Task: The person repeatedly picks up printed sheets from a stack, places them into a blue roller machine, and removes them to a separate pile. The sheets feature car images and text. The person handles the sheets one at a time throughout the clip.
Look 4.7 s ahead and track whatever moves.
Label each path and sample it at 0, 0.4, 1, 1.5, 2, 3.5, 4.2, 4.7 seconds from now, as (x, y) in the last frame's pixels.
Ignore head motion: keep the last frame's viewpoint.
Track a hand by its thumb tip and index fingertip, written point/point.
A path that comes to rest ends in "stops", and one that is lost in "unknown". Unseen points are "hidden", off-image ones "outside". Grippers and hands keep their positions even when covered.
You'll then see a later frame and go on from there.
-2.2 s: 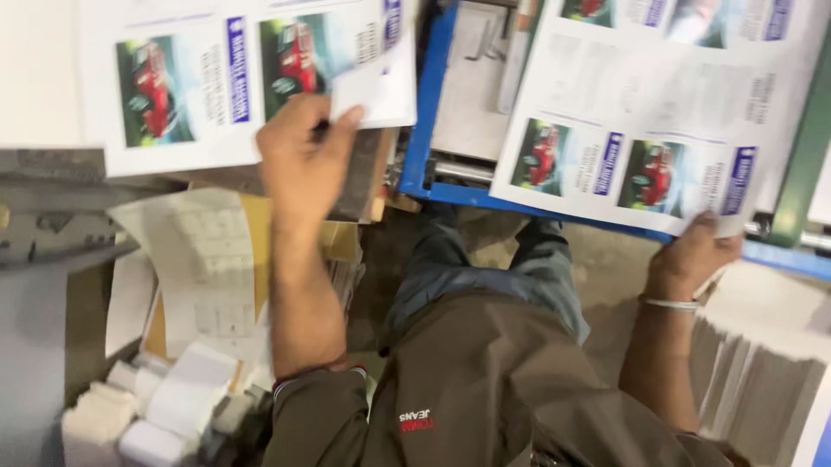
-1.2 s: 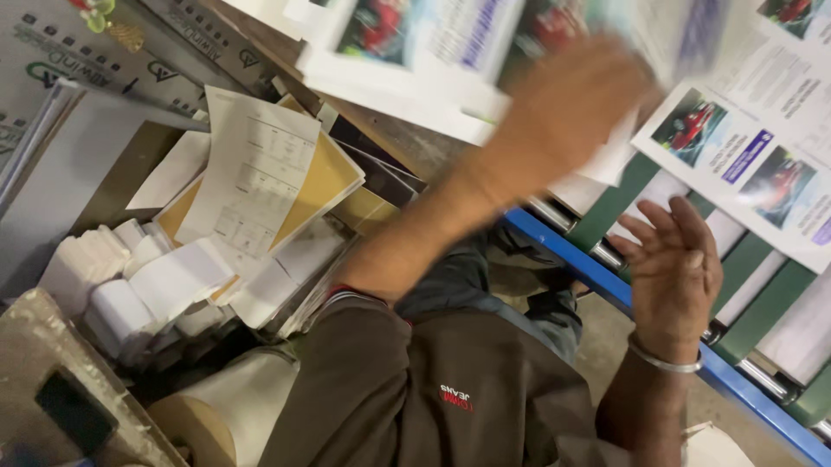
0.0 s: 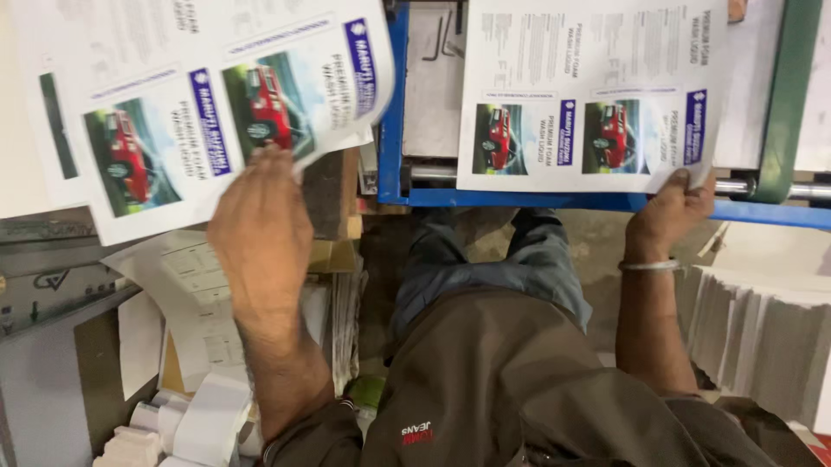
printed car label sheet: (591, 65) (595, 57) (638, 16) hidden hidden hidden hidden hidden
printed car label sheet: (214, 84) (215, 107) (466, 127) (598, 98) (588, 98) hidden hidden hidden
printed car label sheet: hidden hidden (161, 145) (179, 112) (194, 89) (591, 117) (578, 81) (578, 81)
printed car label sheet: hidden hidden hidden hidden hidden (226, 89) (189, 87) (409, 109)
left hand: (301, 175)/(288, 146) (272, 145)/(270, 134) (411, 178)/(382, 124) (307, 121)/(290, 122) (334, 140)/(325, 137) (328, 139)/(321, 136) (260, 126)/(255, 106) (502, 226)/(493, 170)
right hand: (678, 173)/(684, 155) (650, 132)/(638, 125) (592, 129)/(601, 98) (686, 192)/(694, 176) (665, 175)/(671, 163) (653, 221)/(663, 205) (621, 164)/(618, 154) (556, 147)/(555, 119)

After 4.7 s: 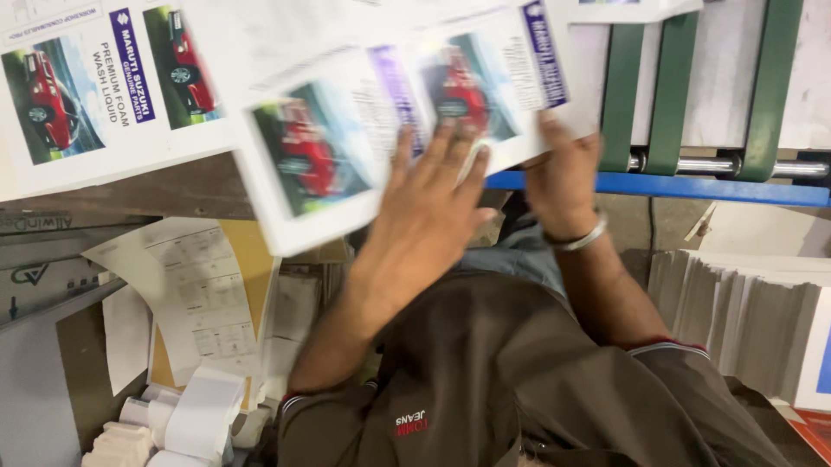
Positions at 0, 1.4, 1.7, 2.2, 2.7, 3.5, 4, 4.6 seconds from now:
printed car label sheet: (383, 84) (580, 47) (580, 47) hidden hidden hidden hidden hidden
printed car label sheet: (104, 78) (144, 73) (285, 94) (531, 97) (578, 83) (566, 42) hidden hidden
printed car label sheet: hidden hidden (76, 116) (76, 116) (171, 81) (216, 90) (480, 105) (589, 78)
printed car label sheet: hidden hidden hidden hidden hidden (45, 105) (45, 105) (174, 78)
left hand: (490, 206)/(477, 147) (235, 101)/(231, 78) (446, 173)/(446, 133) (328, 144)/(297, 100) (286, 136)/(286, 129) (371, 144)/(369, 132) (402, 179)/(369, 113) (314, 132)/(299, 118)
right hand: (544, 119)/(544, 90) (615, 149)/(607, 139) (505, 199)/(482, 150) (653, 130)/(669, 109) (664, 195)/(670, 176) (541, 154)/(528, 132) (630, 130)/(633, 105) (685, 194)/(690, 177)

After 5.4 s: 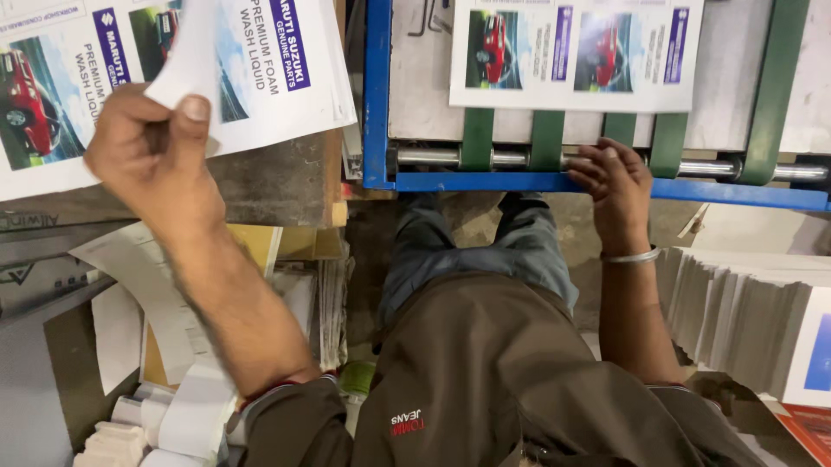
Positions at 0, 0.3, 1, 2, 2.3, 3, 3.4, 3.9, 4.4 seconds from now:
printed car label sheet: (110, 71) (292, 91) (609, 56) (519, 53) (519, 53) hidden hidden hidden hidden
printed car label sheet: hidden (41, 104) (41, 104) (72, 120) (283, 125) (582, 65) (573, 45) (521, 17) (521, 17)
printed car label sheet: hidden hidden hidden hidden (53, 126) (146, 53) (138, 43) (113, 120) (261, 89)
left hand: (204, 93)/(194, 109) (475, 182)/(480, 168) (308, 148)/(267, 111) (197, 97)/(192, 99) (470, 138)/(469, 119) (252, 83)/(229, 90) (262, 97)/(252, 90) (206, 90)/(184, 104) (292, 74)/(302, 50)
right hand: (612, 147)/(600, 137) (524, 183)/(499, 134) (702, 162)/(706, 143) (632, 133)/(636, 121) (517, 158)/(496, 127) (645, 174)/(654, 158) (630, 163)/(639, 145) (570, 133)/(562, 123) (386, 78)/(381, 44)

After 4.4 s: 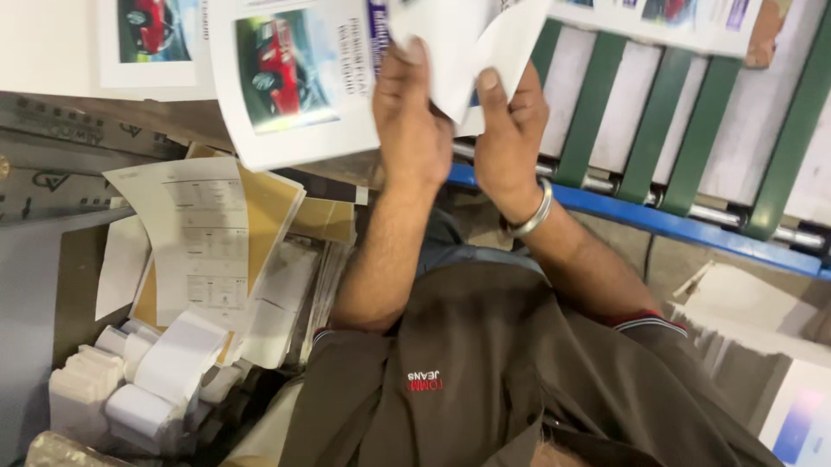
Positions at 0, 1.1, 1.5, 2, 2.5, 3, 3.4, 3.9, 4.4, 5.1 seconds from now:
printed car label sheet: (377, 58) (628, 73) (644, 45) hidden hidden hidden hidden hidden hidden hidden
printed car label sheet: hidden outside outside (568, 62) (622, 103) (626, 80) (649, 57) hidden hidden hidden
printed car label sheet: (149, 39) (149, 39) (149, 39) (149, 39) outside outside outside (601, 70) (636, 98) (621, 69)
left hand: (411, 50)/(423, 32) (422, 58)/(397, 26) (399, 44)/(400, 18) (486, 135)/(471, 79) (397, 58)/(401, 45) (399, 95)/(389, 81) (380, 61)/(381, 29) (430, 84)/(428, 51) (369, 31)/(343, 18) (313, 13)/(304, 14)
right hand: (490, 75)/(492, 44) (666, 151)/(677, 141) (653, 117)/(637, 119) (660, 132)/(664, 121) (666, 230)/(671, 227) (686, 177)/(691, 172) (607, 159)/(598, 136) (689, 143)/(706, 124) (685, 230)/(697, 214) (659, 169)/(652, 163)

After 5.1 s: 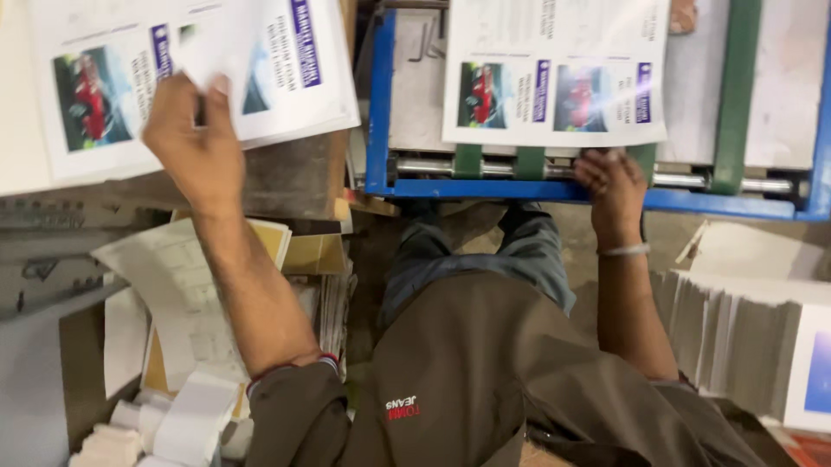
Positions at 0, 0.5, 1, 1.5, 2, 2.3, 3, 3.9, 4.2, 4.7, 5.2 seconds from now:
printed car label sheet: (556, 58) (622, 17) hidden hidden hidden hidden hidden hidden hidden hidden hidden
printed car label sheet: (162, 71) (427, 76) (596, 67) (569, 81) (564, 51) (564, 51) hidden hidden hidden hidden hidden
printed car label sheet: hidden (150, 92) (195, 67) (204, 38) (206, 48) (428, 55) (586, 84) (550, 53) (550, 53) hidden hidden
printed car label sheet: hidden hidden hidden hidden hidden (157, 52) (195, 43) (191, 76) (395, 81) (590, 66) (569, 87)
printed car label sheet: hidden hidden hidden hidden hidden hidden hidden hidden (144, 94) (187, 84) (195, 47)
left hand: (225, 75)/(218, 77) (459, 171)/(448, 126) (293, 74)/(275, 89) (322, 82)/(309, 78) (286, 82)/(278, 54) (494, 182)/(487, 132) (280, 67)/(263, 81) (293, 79)/(289, 71) (493, 172)/(485, 122) (325, 62)/(321, 42) (313, 61)/(287, 47)
right hand: (613, 149)/(607, 142) (551, 106)/(554, 86) (670, 155)/(680, 135) (645, 192)/(657, 179) (555, 156)/(543, 141) (539, 117)/(549, 93) (651, 209)/(660, 196) (567, 153)/(553, 138) (530, 109)/(532, 84) (670, 147)/(681, 126) (634, 210)/(641, 193)

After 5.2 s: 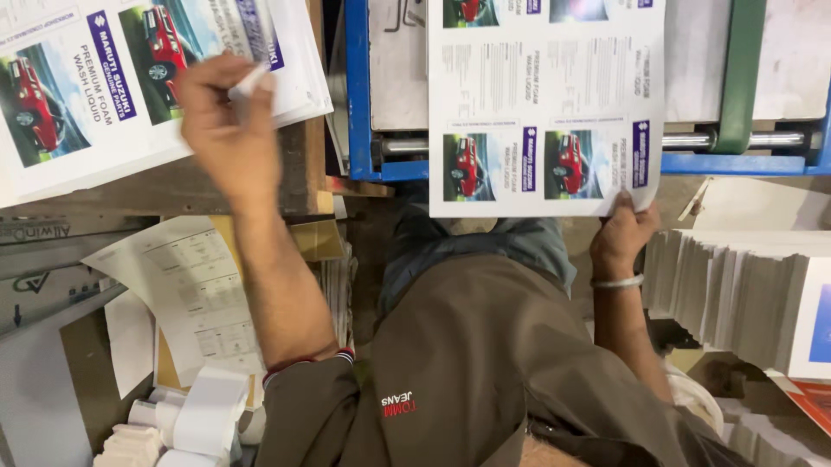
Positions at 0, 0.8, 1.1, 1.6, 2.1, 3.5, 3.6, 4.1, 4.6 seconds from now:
printed car label sheet: (545, 75) (565, 41) (565, 41) hidden hidden hidden hidden hidden hidden
printed car label sheet: (143, 71) (330, 80) (487, 63) (557, 66) (553, 57) hidden hidden hidden hidden
printed car label sheet: hidden (59, 108) (59, 108) (142, 87) (145, 61) (566, 51) (558, 70) (553, 50) (537, 27)
printed car label sheet: hidden hidden hidden hidden hidden (137, 80) (138, 76) (145, 68) (235, 92)
left hand: (270, 76)/(240, 63) (458, 151)/(454, 111) (356, 132)/(322, 84) (275, 86)/(255, 98) (299, 98)/(286, 88) (262, 74)/(249, 92) (248, 77)/(236, 93) (290, 82)/(276, 80) (380, 132)/(378, 97)
right hand: (623, 194)/(629, 175) (476, 129)/(467, 97) (596, 94)/(605, 76) (638, 188)/(647, 169) (629, 165)/(639, 147) (662, 170)/(672, 146) (653, 195)/(658, 176) (647, 149)/(645, 136) (519, 148)/(500, 117)

